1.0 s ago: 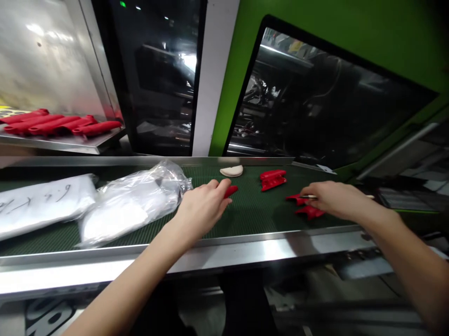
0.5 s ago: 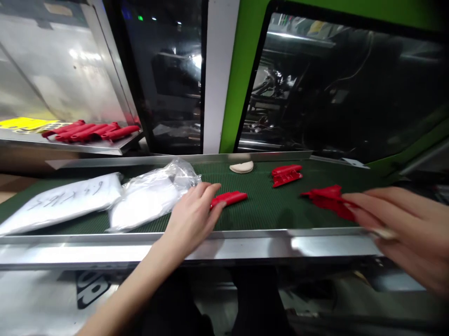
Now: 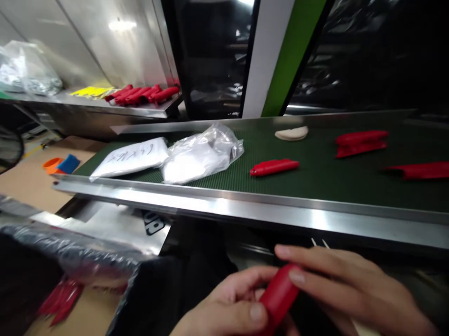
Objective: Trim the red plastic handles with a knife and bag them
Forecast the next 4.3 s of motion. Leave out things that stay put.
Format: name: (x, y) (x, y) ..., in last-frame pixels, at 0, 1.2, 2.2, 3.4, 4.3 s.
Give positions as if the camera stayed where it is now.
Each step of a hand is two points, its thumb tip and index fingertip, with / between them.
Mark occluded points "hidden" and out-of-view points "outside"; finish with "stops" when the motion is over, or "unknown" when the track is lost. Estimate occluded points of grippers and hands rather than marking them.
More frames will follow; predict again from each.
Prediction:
red plastic handle: (279, 297) (233, 321) outside (212, 329) outside
cream-handled trimming knife: (354, 317) (253, 255) (261, 267) (245, 269) (230, 272)
left hand: (266, 308)/(290, 279) (216, 287)/(227, 266) (222, 324)/(221, 277) (221, 286)/(222, 279) (214, 304)/(220, 289)
right hand: (302, 286)/(283, 268) (232, 254)/(231, 256) (238, 259)/(233, 261) (241, 271)/(238, 245) (256, 296)/(232, 281)

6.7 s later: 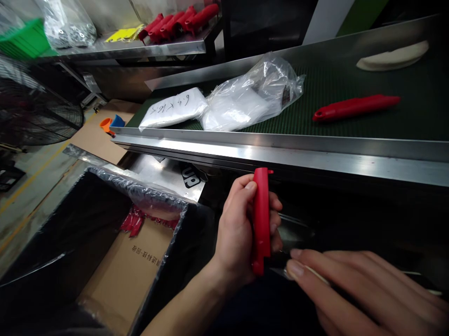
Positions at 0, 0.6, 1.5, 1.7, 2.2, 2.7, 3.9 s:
red plastic handle: (261, 220) (260, 220) (264, 217) (266, 220) (275, 234) (286, 241) (298, 255)
cream-handled trimming knife: (309, 273) (295, 254) (294, 236) (294, 231) (360, 202) (388, 197) (346, 202)
left hand: (255, 179)/(264, 181) (252, 183)/(261, 186) (255, 182)/(264, 183) (258, 182)/(267, 184) (308, 229)/(279, 210) (326, 244)/(291, 221) (303, 246)/(327, 236)
right hand: (316, 285)/(288, 273) (320, 273)/(300, 256) (315, 255)/(296, 240) (321, 250)/(302, 235) (336, 221)/(313, 201) (347, 215)/(327, 194) (366, 232)/(347, 213)

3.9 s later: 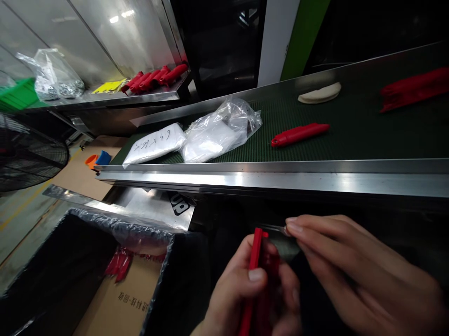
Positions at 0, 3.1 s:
red plastic handle: (255, 285) (190, 223)
cream-handled trimming knife: (284, 230) (301, 149)
left hand: (259, 275)/(277, 261) (207, 213)/(205, 213)
right hand: (312, 250)/(289, 238) (222, 151)/(228, 160)

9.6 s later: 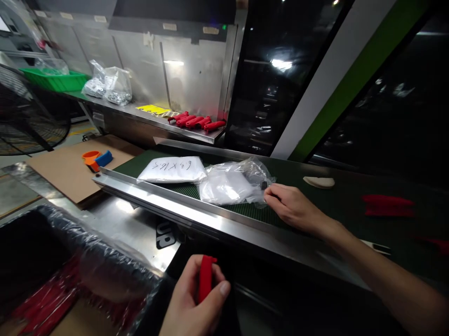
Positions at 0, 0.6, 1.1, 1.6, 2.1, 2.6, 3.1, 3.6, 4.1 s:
red plastic handle: (206, 279) outside (266, 331) outside outside (274, 317) (250, 330) (237, 317) (241, 311)
small clear plastic bag: (258, 197) (260, 327) (263, 309) (265, 296) (262, 296) (245, 298) (230, 301) (225, 294) (217, 283)
left hand: (231, 274)/(220, 279) (256, 316)/(239, 312) outside/(258, 296) (252, 294)/(240, 297) (259, 297)/(253, 303) (255, 326)/(259, 330) (229, 307)/(232, 314) (226, 317)/(231, 322) (230, 329)/(238, 331)
right hand: (264, 195)/(268, 205) (272, 328)/outside outside/(262, 332) outside outside outside outside outside outside/(258, 335)

